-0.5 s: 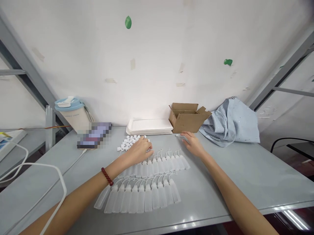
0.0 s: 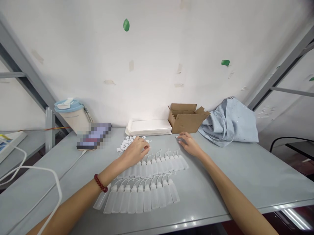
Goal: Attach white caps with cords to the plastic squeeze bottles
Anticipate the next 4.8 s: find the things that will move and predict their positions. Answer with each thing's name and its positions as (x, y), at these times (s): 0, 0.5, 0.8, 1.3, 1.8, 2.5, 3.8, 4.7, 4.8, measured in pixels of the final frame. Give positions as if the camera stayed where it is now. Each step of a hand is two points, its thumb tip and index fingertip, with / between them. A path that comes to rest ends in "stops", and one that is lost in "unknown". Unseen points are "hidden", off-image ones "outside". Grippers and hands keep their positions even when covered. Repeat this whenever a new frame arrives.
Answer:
translucent plastic squeeze bottle: (180, 136) (179, 141) (173, 142) (155, 158) (155, 157) (157, 153) (153, 158) stops
thin white cord with ring: (149, 144) (141, 144) (147, 145) (150, 149) (154, 150) (159, 145) hidden (149, 154) (149, 154)
left hand: (150, 147)/(149, 152) (141, 147)/(142, 148) (146, 152)/(149, 153) (150, 158)/(154, 158) (151, 161)/(158, 157) (152, 162)/(160, 156) (152, 160)/(156, 160) (130, 147)/(134, 148) (131, 146)/(134, 149)
right hand: (180, 141)/(177, 140) (180, 142)/(179, 141) (174, 144)/(172, 142) (159, 165)/(157, 159) (159, 165)/(157, 156) (161, 159)/(160, 153) (160, 164)/(152, 157) (160, 163)/(154, 154) (160, 163)/(155, 154)

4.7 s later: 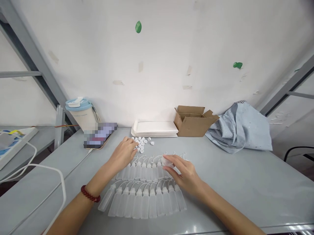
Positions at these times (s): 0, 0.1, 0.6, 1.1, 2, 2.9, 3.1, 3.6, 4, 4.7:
small white cap: hidden hidden hidden (138, 152) (158, 159) (161, 161) (162, 162) stops
left hand: (136, 148)/(139, 149) (136, 148)/(140, 150) (141, 150)/(142, 153) (140, 152)/(141, 153) (160, 160)/(159, 159) (160, 162)/(158, 163) (160, 163)/(159, 164) (161, 162)/(162, 168) (159, 164)/(163, 166) (162, 162)/(162, 170)
right hand: (168, 167)/(163, 157) (168, 167)/(163, 157) (167, 166)/(162, 157) (167, 166)/(163, 157) (168, 166)/(165, 158) (166, 168)/(164, 160) (165, 169)/(164, 161) (166, 170)/(164, 164) (165, 169)/(166, 165) (166, 169)/(167, 164)

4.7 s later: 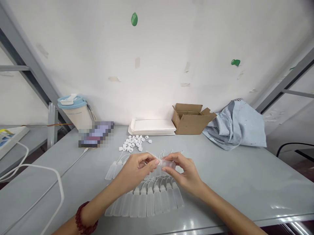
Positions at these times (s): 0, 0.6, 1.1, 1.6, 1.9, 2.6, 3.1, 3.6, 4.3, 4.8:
thin white cord with ring: hidden (154, 156) hidden hidden hidden hidden (152, 160) (150, 154) (155, 164) (153, 167)
small white cap: (160, 162) (160, 163) (159, 164) (160, 164) (159, 165) (160, 162) (161, 165) (161, 164) (162, 170) (163, 169)
left hand: (159, 160)/(159, 168) (157, 164)/(162, 164) (158, 161)/(158, 171) (160, 163)/(159, 174) (159, 166)/(162, 170) (160, 161)/(159, 175) (159, 168)/(164, 172) (158, 160)/(159, 169) (165, 171)/(155, 188) (160, 170)/(157, 179)
right hand: (164, 168)/(165, 162) (165, 161)/(165, 160) (163, 165)/(164, 161) (164, 163)/(163, 162) (165, 160)/(164, 162) (165, 162)/(161, 158) (169, 162)/(164, 164) (168, 161)/(164, 162) (167, 169)/(165, 168) (165, 161)/(168, 167)

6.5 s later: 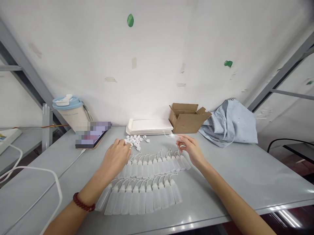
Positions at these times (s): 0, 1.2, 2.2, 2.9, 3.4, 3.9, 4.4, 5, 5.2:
translucent squeeze bottle with cord: (186, 163) (186, 163) (187, 163) (182, 154) (167, 166) (162, 176) (162, 171) (165, 164) (165, 165)
small white cap: hidden (136, 147) (142, 149) (145, 152) (150, 156) (154, 165) (154, 164) (156, 164) (157, 165)
left hand: (129, 148)/(129, 151) (135, 148)/(137, 143) (146, 150)/(144, 149) (148, 154)/(147, 150) (153, 157)/(153, 155) (158, 168)/(156, 165) stops
right hand: (180, 137)/(175, 138) (182, 143)/(184, 146) (186, 163)/(194, 165) (182, 156)/(187, 156) (167, 171)/(168, 168) (164, 186)/(161, 178) (165, 175)/(154, 171) (161, 162)/(161, 167) (162, 160)/(164, 167)

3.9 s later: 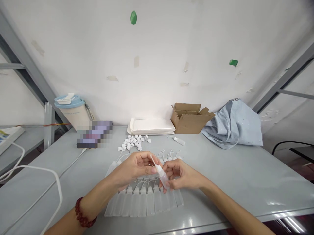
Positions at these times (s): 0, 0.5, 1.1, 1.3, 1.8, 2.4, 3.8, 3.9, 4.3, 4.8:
translucent squeeze bottle with cord: (163, 178) (163, 172) (167, 166) (166, 167) (166, 165) (167, 167) (167, 162) stops
left hand: (159, 170)/(158, 166) (158, 166)/(157, 165) (159, 168)/(156, 165) (158, 168)/(158, 167) (160, 165)/(158, 174) (158, 170)/(162, 172) (158, 167)/(159, 172) (159, 167)/(160, 170) (162, 165)/(157, 182) (158, 167)/(155, 180)
right hand: (166, 188)/(162, 180) (167, 178)/(156, 173) (162, 164)/(162, 169) (164, 161)/(166, 169) (164, 162)/(163, 168) (165, 158)/(168, 166) (164, 161)/(162, 166) (163, 162)/(161, 166) (163, 166)/(160, 163) (164, 162)/(162, 166)

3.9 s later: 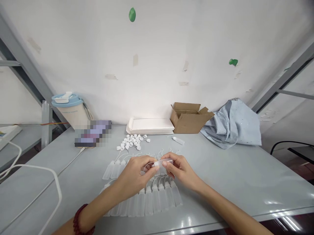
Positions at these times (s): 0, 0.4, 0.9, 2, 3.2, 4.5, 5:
translucent squeeze bottle with cord: (166, 163) (165, 164) (166, 163) (166, 165) (174, 146) (180, 135) (180, 135)
small white cap: (156, 164) (156, 166) (157, 166) (158, 167) (167, 145) (174, 135) (174, 135)
small white cap: hidden hidden hidden hidden hidden (117, 146) (137, 151)
left hand: (158, 166)/(159, 170) (161, 165)/(155, 182) (157, 167)/(153, 179) (157, 169)/(148, 181) (134, 148)/(138, 150) (116, 146)/(117, 145) (138, 151)/(140, 151)
right hand: (162, 161)/(160, 165) (162, 166)/(158, 163) (162, 162)/(160, 165) (163, 166)/(159, 165) (172, 147)/(169, 144) (182, 141)/(180, 138) (179, 155)/(183, 159)

